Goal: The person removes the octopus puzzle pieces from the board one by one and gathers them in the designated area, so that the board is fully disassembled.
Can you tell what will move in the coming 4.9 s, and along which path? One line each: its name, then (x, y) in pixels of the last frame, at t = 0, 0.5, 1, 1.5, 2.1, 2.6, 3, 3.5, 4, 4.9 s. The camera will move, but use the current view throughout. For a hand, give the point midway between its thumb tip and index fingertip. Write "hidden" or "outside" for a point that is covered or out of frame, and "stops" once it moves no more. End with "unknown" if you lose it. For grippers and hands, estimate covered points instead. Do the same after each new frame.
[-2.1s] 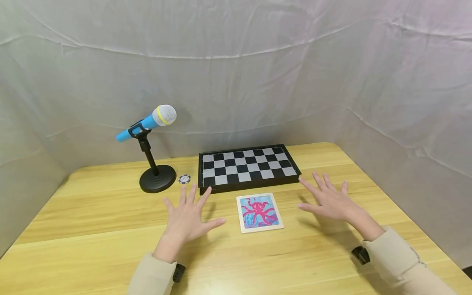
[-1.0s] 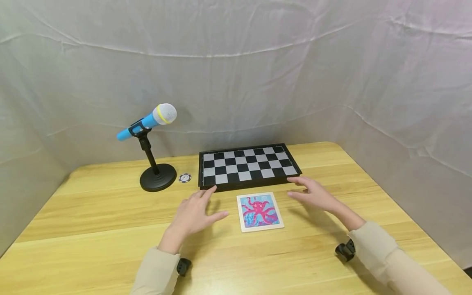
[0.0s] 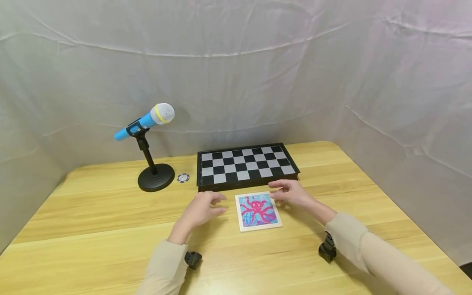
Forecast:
left hand: (228, 204) (236, 202) (240, 202) (242, 202) (244, 203) (243, 203) (244, 203) (243, 202) (243, 202) (244, 198)
right hand: (271, 191) (265, 195) (261, 200) stops

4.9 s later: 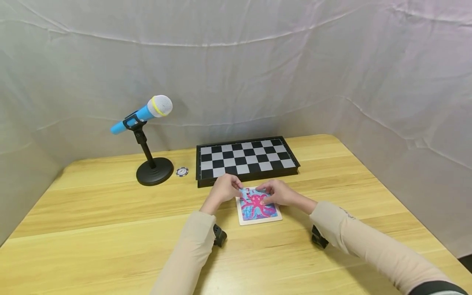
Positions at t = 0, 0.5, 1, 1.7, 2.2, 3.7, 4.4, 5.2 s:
light blue corner puzzle piece: (244, 193) (243, 193) (243, 191) (233, 191) (222, 192) (196, 197) stops
left hand: (244, 192) (242, 191) (242, 189) (231, 188) (220, 189) (195, 192) (193, 193) (196, 188)

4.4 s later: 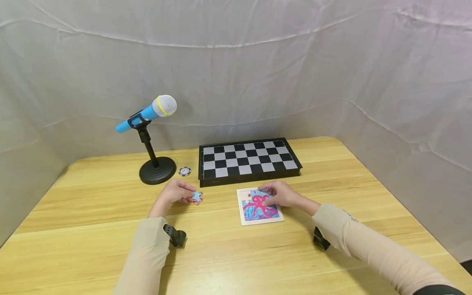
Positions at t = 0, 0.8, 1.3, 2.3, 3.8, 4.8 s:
left hand: (196, 193) (198, 187) (208, 184) (238, 182) (249, 196) (251, 193)

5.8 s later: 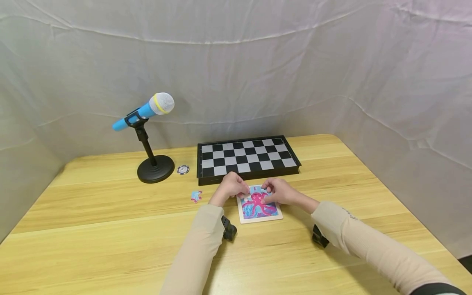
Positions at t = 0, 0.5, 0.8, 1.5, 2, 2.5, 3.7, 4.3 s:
blue and pink edge puzzle piece: (255, 191) (253, 190) (248, 189) (234, 190) (221, 191) (213, 192) stops
left hand: (250, 192) (247, 189) (243, 190) (228, 191) (216, 192) (208, 193) (207, 190) (215, 189)

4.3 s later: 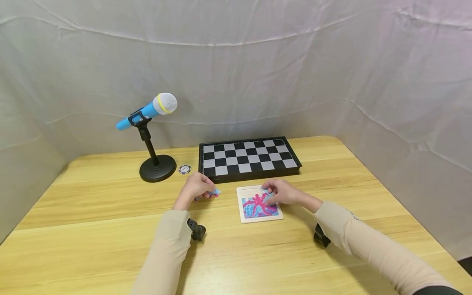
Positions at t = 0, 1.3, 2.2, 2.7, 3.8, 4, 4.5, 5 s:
left hand: (216, 189) (248, 187) (263, 194) (262, 195) (264, 193) (265, 192) (267, 191) (263, 190)

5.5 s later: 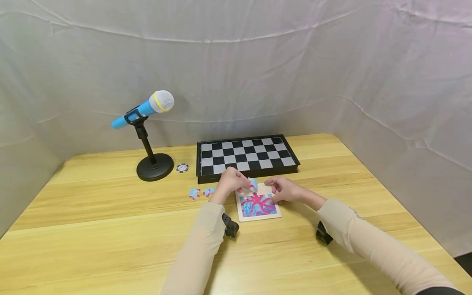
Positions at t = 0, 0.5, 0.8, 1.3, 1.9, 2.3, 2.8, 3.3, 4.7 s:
blue corner puzzle piece with pink tentacle: (252, 184) (240, 183) (234, 182) (228, 187) (228, 189) (229, 189) hidden hidden hidden
left hand: (251, 185) (240, 184) (233, 184) (227, 188) (225, 190) (225, 189) (235, 192) (241, 198) (244, 200)
right hand: (269, 192) (269, 192) (269, 192) (269, 192) (268, 194) (268, 196) (266, 197) (260, 198) (259, 201)

